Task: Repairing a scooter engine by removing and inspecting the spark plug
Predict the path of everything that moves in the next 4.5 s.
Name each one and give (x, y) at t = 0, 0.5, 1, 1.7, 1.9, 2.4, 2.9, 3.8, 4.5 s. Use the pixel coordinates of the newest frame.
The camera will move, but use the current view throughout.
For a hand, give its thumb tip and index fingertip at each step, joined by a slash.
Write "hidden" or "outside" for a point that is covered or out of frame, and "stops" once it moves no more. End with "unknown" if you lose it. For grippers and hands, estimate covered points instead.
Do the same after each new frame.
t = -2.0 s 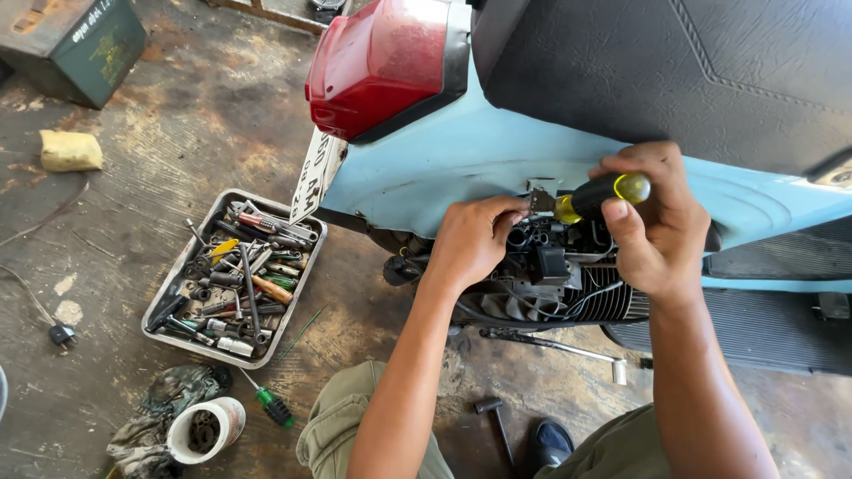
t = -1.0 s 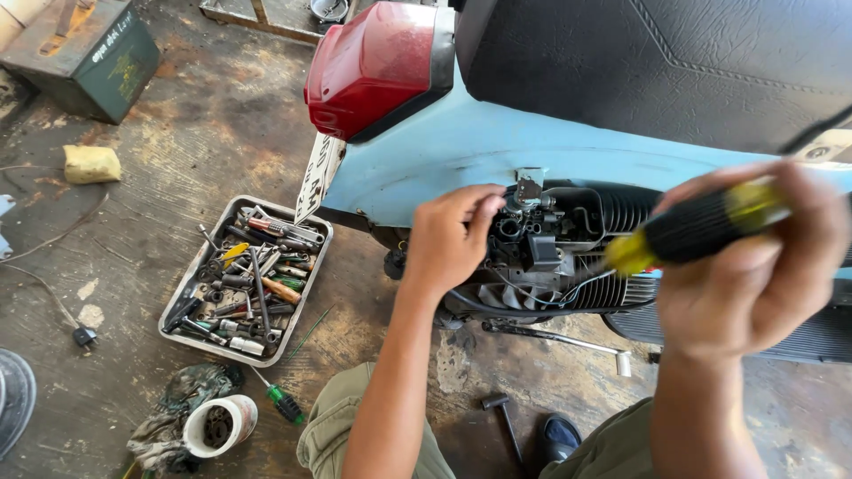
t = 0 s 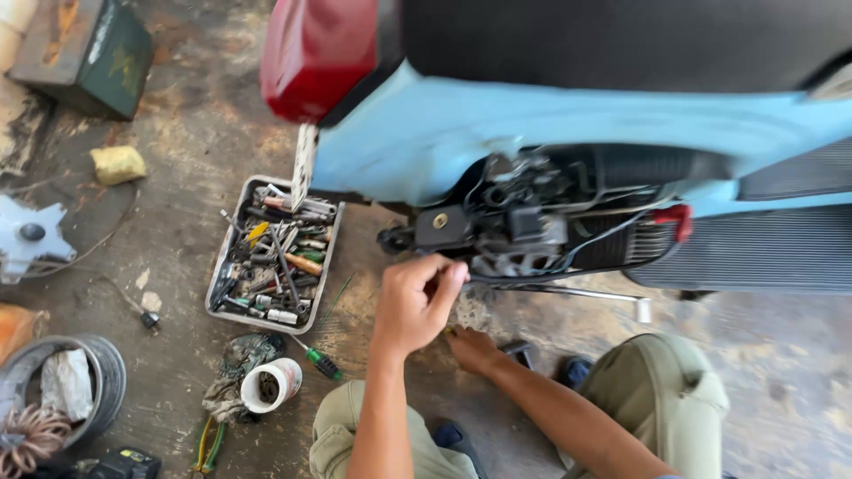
yellow and black screwdriver: (451, 330) outside hidden hidden hidden hidden hidden hidden hidden
right hand: (455, 349)/(450, 339) outside unknown

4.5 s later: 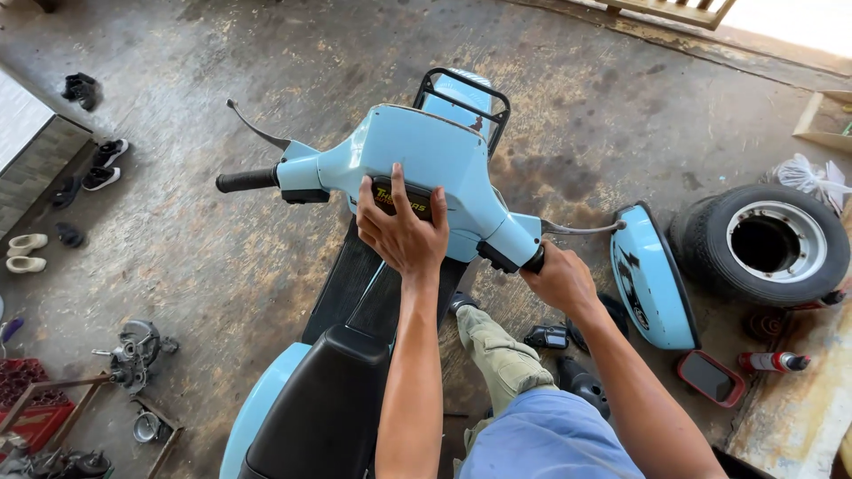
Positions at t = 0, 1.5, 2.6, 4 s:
light blue scooter handlebar: (415, 162) (425, 171) (427, 175) (382, 152)
left hand: (443, 186)/(397, 164) (450, 196)/(403, 177) (450, 206)/(404, 185) (384, 176)/(336, 159)
right hand: (528, 263)/(538, 259) (532, 269)/(540, 259) (530, 278)/(538, 270) (488, 252)/(503, 247)

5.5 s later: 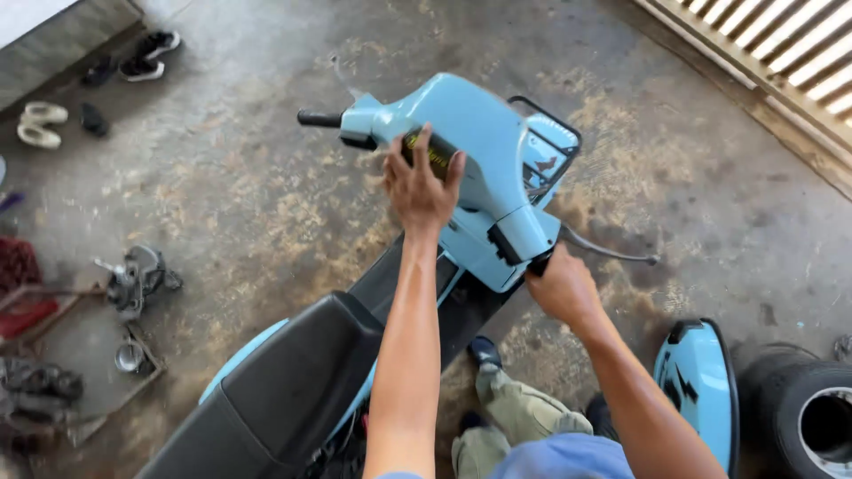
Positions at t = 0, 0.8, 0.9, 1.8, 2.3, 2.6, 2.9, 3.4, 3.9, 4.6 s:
light blue scooter handlebar: (455, 133) (456, 123) (455, 123) (443, 139) (436, 143) (437, 141) (425, 139) (437, 137) stops
left hand: (465, 155)/(426, 127) (467, 158)/(420, 117) (464, 155)/(424, 118) (456, 162)/(420, 135) (456, 166)/(417, 144) (460, 172)/(418, 148) (446, 162)/(410, 143) (457, 163)/(418, 141) (459, 160)/(420, 137) (462, 164)/(425, 142)
right hand: (527, 272)/(550, 268) (541, 272)/(553, 279) (552, 269)/(565, 274) (567, 225)/(589, 218) (582, 225)/(594, 219) (595, 217)/(605, 217) (595, 184)/(594, 198) (593, 212)/(602, 209) (588, 213)/(599, 206) (585, 217)/(596, 216)

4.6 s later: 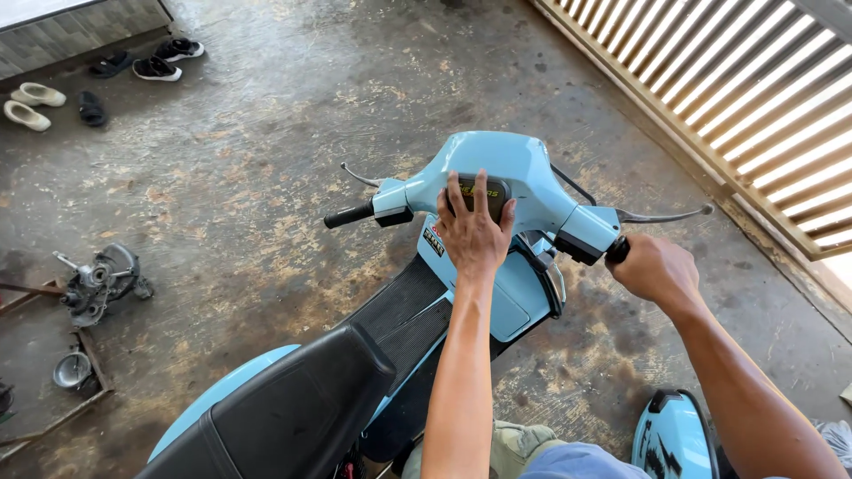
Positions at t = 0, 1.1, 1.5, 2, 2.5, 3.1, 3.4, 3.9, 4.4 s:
light blue scooter handlebar: (489, 174) (514, 180) (515, 179) (506, 181) (485, 181) (501, 193) (512, 190) (513, 189) (500, 193)
left hand: (515, 199)/(482, 173) (521, 204)/(489, 178) (521, 205)/(488, 176) (520, 208)/(488, 181) (518, 208)/(486, 183) (515, 214)/(482, 190) (524, 215)/(494, 186) (525, 216)/(497, 186) (524, 221)/(493, 193)
right hand: (619, 268)/(625, 269) (632, 268)/(634, 268) (629, 273)/(634, 271) (631, 275)/(636, 273) (646, 232)/(650, 256) (632, 265)/(633, 269) (619, 286)/(635, 288) (616, 289)/(633, 293) (617, 291)/(634, 296)

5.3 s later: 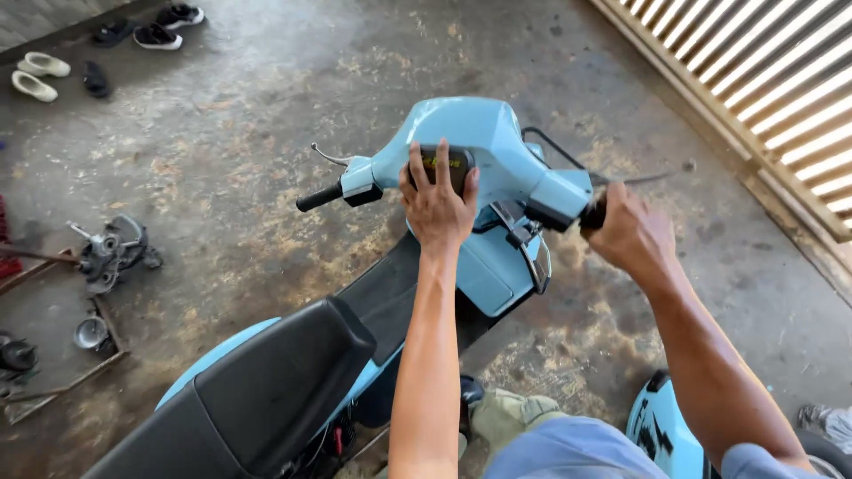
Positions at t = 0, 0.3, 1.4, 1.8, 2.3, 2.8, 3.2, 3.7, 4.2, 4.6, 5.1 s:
light blue scooter handlebar: (457, 142) (467, 144) (411, 206) (411, 206) hidden hidden hidden hidden hidden hidden hidden
red spark plug cap: (337, 436) (337, 436) (337, 436) (337, 436) (337, 436) (337, 436) (337, 436) (337, 436) (337, 436) (356, 417) (364, 411)
left hand: (476, 168)/(441, 141) (484, 168)/(445, 145) (430, 429)/(422, 415) outside outside outside outside outside/(219, 477) outside/(226, 472) (317, 466)/(325, 453) (332, 459)/(333, 454)
right hand: (585, 225)/(609, 212) (603, 209)/(622, 190) (421, 438)/(409, 434) outside/(373, 472) (352, 475)/(351, 466) (318, 444)/(309, 433) (310, 447)/(293, 433) (313, 445)/(294, 436) (348, 430)/(342, 427) (362, 410)/(353, 405) (366, 406)/(360, 401)

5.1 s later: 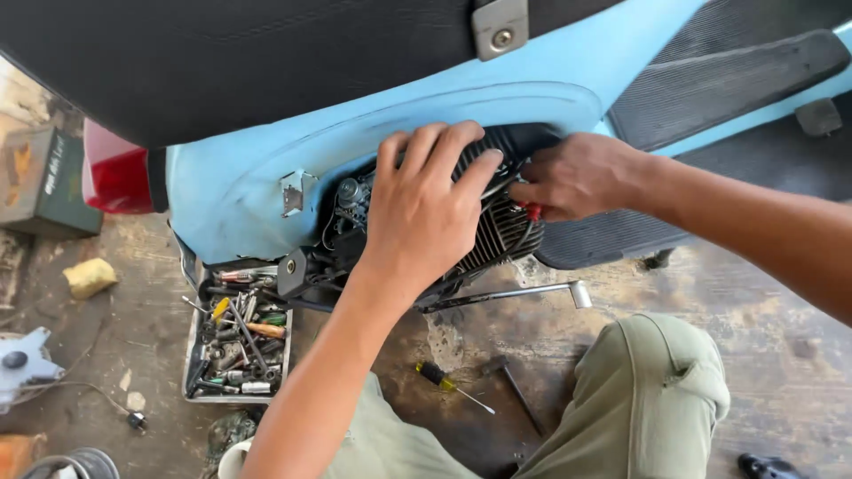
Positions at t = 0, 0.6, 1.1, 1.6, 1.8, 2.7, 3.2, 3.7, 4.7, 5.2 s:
red spark plug cap: (531, 209) (548, 206) (548, 203) (546, 208) (542, 202) (574, 224) (537, 305) (510, 304) (458, 304) (458, 304)
left hand: (474, 175)/(487, 153) (450, 185)/(471, 176) (597, 37)/outside (527, 165)/(553, 131) (512, 162)/(507, 155) (571, 239)/(538, 238) (519, 322)/(517, 323) (479, 313)/(478, 315) (556, 358)/(530, 338) (552, 184)/(550, 174)
right hand: (536, 209)/(532, 187) (557, 210)/(558, 185) (546, 216)/(558, 178) (553, 218)/(560, 186) (546, 212)/(545, 183) (569, 223)/(590, 199) (542, 311)/(550, 295) (530, 296)/(541, 290) (550, 338)/(544, 325) (600, 184)/(605, 154)

